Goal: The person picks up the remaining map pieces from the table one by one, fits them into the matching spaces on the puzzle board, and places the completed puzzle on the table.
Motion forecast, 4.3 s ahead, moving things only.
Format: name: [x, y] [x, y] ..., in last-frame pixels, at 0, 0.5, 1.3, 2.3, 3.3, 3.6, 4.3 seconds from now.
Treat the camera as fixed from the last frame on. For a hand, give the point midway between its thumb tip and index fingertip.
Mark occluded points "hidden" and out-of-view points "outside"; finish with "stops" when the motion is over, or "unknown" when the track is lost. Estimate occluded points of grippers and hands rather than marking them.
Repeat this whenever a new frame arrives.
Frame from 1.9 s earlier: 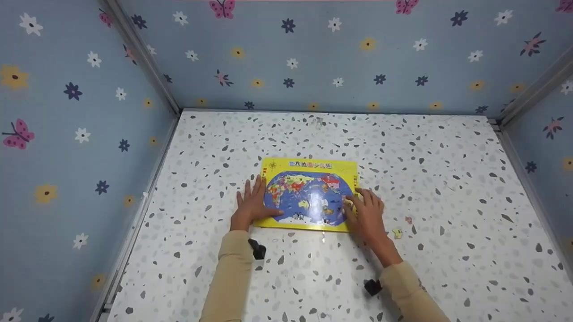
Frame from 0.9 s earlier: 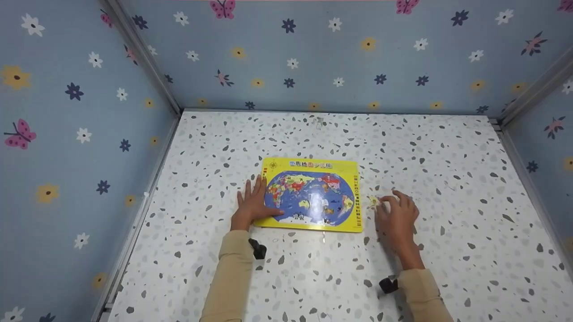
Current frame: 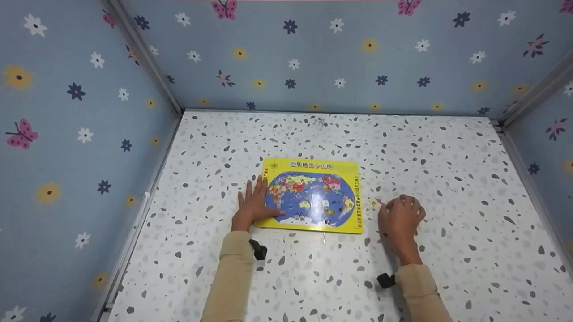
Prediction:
narrow pink map piece: [380, 201] [379, 202] [364, 201] [347, 200] [346, 203] [346, 204] [344, 209]
right hand: [381, 202] [379, 200] [361, 200] [343, 201] [340, 204] [341, 204] [356, 202]

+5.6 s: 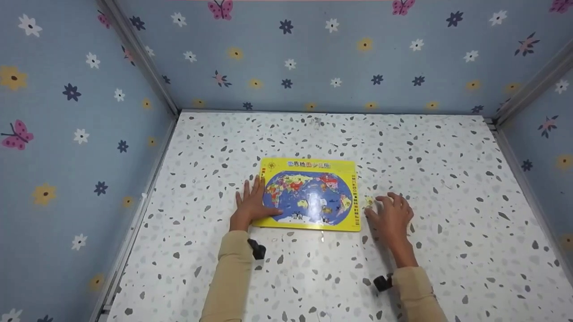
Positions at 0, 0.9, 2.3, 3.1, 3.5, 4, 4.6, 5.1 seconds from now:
yellow map piece: [369, 202] [370, 202] [349, 203] stops
right hand: [366, 199] [362, 197] [343, 199] [341, 200] [342, 200] [339, 203] [338, 208] [351, 212]

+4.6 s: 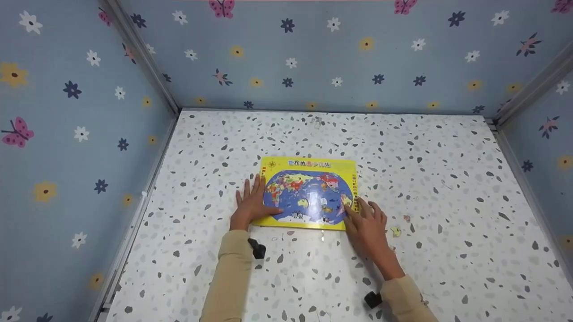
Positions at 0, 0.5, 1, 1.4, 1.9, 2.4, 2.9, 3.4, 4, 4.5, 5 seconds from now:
small pinkish map piece: [406, 218] [406, 218] [406, 218] [406, 218] [406, 218] [405, 219] [405, 219] [406, 220] [400, 213] [388, 202] [373, 193]
right hand: [339, 207] [352, 211] [374, 212] [394, 213] [401, 216] [400, 215] [401, 216] [400, 216] [395, 210] [383, 199] [368, 191]

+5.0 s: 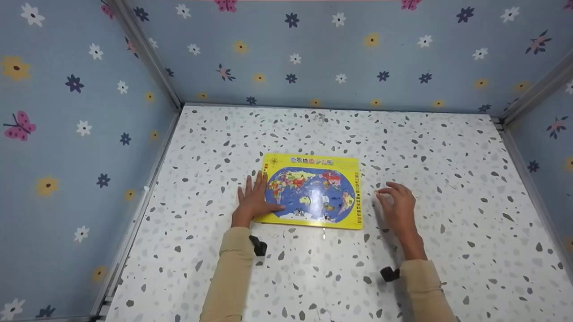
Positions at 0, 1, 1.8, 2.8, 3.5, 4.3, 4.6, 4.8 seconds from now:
small pinkish map piece: [376, 191] [352, 189] [347, 192] stops
right hand: [371, 189] [348, 186] [341, 188] [345, 190] [340, 195] [339, 197] [342, 198] [345, 198]

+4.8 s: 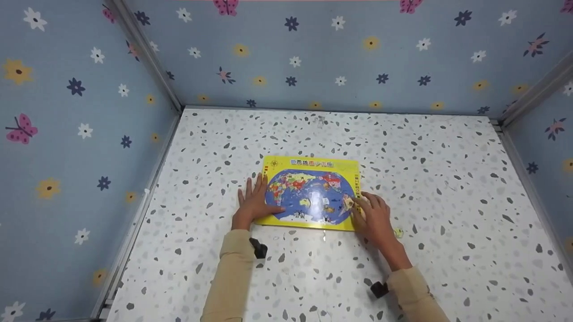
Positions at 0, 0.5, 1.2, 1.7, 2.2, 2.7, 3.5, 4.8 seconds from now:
yellow-green map piece: [398, 233] [398, 233] [398, 233] [398, 233] [398, 233] [398, 230] [397, 226] [364, 197]
right hand: [345, 200] [354, 202] [372, 206] [383, 213] [389, 222] [395, 228] [391, 222] [359, 196]

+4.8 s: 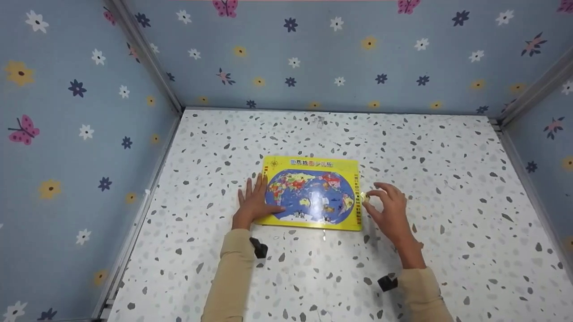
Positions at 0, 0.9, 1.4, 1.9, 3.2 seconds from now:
yellow-green map piece: [364, 196] [341, 193] [329, 193] [320, 194] [308, 197]
right hand: [359, 195] [336, 192] [324, 191] [314, 192] [298, 201]

